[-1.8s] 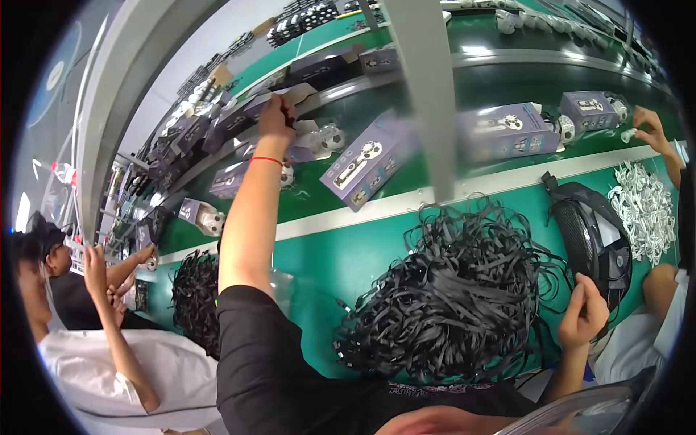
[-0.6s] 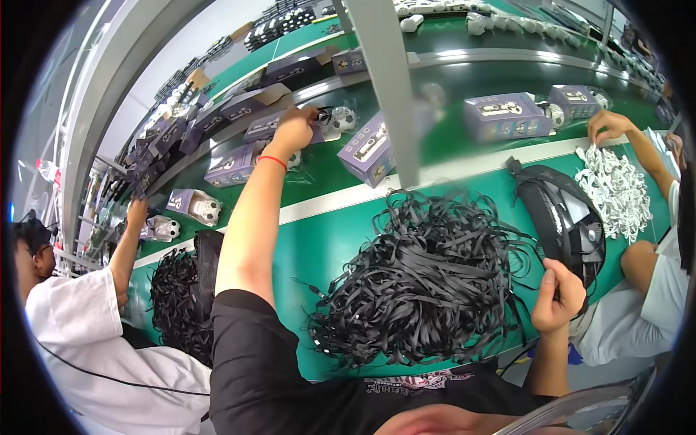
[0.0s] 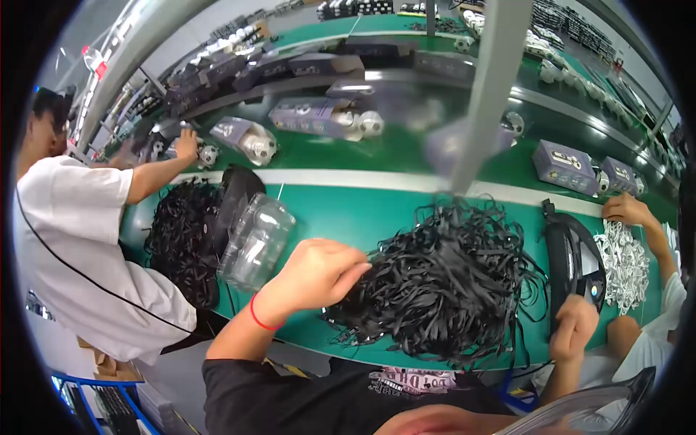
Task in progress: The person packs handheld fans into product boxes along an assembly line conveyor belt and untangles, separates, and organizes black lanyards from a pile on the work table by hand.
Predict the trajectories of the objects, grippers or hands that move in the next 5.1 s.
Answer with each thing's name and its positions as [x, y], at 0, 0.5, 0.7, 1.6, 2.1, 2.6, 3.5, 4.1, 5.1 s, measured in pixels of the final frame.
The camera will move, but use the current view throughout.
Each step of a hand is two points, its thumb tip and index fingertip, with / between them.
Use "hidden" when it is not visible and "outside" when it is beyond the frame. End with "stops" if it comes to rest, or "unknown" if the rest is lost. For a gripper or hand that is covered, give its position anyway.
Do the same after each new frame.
black lanyard: hidden hidden hidden [274, 134] [350, 164] [350, 164] hidden hidden hidden
black lanyard: hidden hidden hidden hidden hidden [468, 180] [543, 194] [533, 178] hidden
left hand: [360, 266]/[357, 263] [292, 251]/[288, 251] [292, 248]/[287, 248] [310, 254]/[306, 256] [377, 247]/[375, 248] [388, 36]/[401, 51] [557, 143]/[572, 153] [524, 120]/[529, 155] [329, 261]/[328, 252]
right hand: [565, 310]/[561, 318] [248, 141]/[263, 143] [244, 130]/[251, 127] [279, 129]/[287, 125] [435, 191]/[435, 184] [471, 216]/[457, 236] [559, 170]/[561, 163] [549, 188]/[537, 206] [309, 94]/[318, 107]

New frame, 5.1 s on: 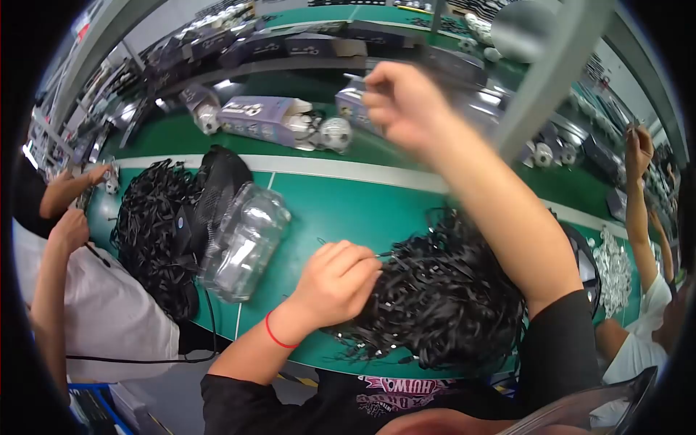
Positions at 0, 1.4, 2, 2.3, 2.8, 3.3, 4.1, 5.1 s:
black lanyard: hidden hidden hidden hidden [450, 259] [570, 230] [537, 208] hidden
left hand: [373, 274]/[376, 264] [351, 294]/[355, 286] [366, 285]/[359, 280] [378, 271]/[376, 264] [442, 260]/[437, 258] [619, 115]/[622, 127] [543, 172]/[552, 187] [526, 281]/[545, 273]
right hand: [369, 61]/[379, 79] [238, 98]/[245, 94] [255, 95]/[264, 95] [348, 135]/[363, 129] [593, 264]/[595, 246] [560, 263]/[525, 260] [562, 183]/[560, 169] [551, 213]/[547, 227]

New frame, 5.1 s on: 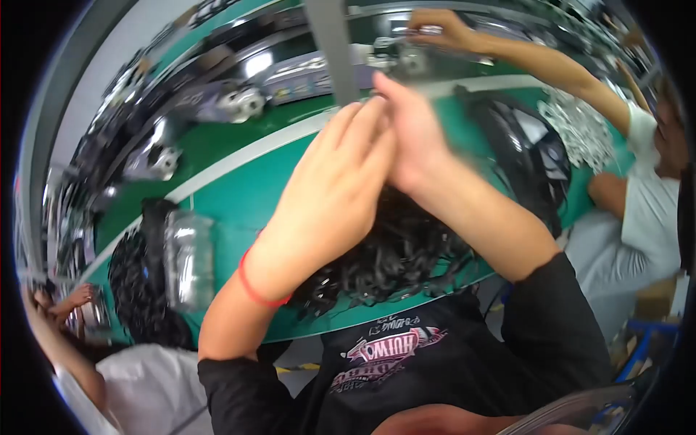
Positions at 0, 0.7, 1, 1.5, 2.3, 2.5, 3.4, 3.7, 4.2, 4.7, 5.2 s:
black lanyard: hidden [426, 128] [437, 143] [482, 121] hidden hidden hidden hidden hidden hidden hidden
black lanyard: hidden hidden hidden hidden hidden hidden [178, 142] [139, 163] [310, 65] [285, 53] [276, 86]
left hand: [373, 168]/[389, 145] [421, 159]/[438, 146] [419, 151]/[433, 139] [439, 180]/[461, 155] [403, 201]/[410, 189] [373, 238]/[375, 228] unknown
right hand: [382, 79]/[378, 96] [419, 96]/[409, 105] [426, 100]/[416, 113] [475, 89]/[473, 105] [454, 96]/[454, 107] [475, 94]/[477, 124] [365, 207]/[374, 220] [374, 148]/[370, 154] [306, 41]/[305, 55] [266, 94]/[279, 115] outside/[264, 14]

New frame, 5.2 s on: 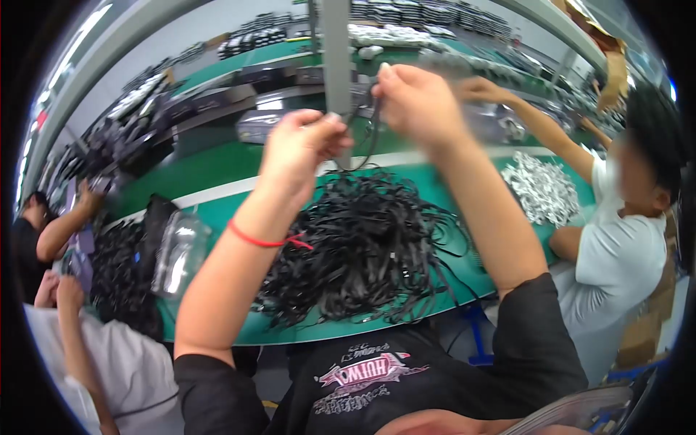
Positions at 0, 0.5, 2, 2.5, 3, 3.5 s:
black lanyard: [364, 125] [349, 108] [300, 169] [236, 243] [246, 236] hidden
left hand: [333, 117]/[330, 118] [343, 95]/[361, 112] [293, 128]/[304, 145] [186, 195]/[199, 221] [194, 205]/[204, 223] [243, 185]/[254, 212]
right hand: [381, 65]/[376, 88] [347, 69]/[351, 88] [315, 199]/[317, 195] [389, 178]/[398, 199] [408, 159]/[402, 180] [299, 249]/[299, 233]

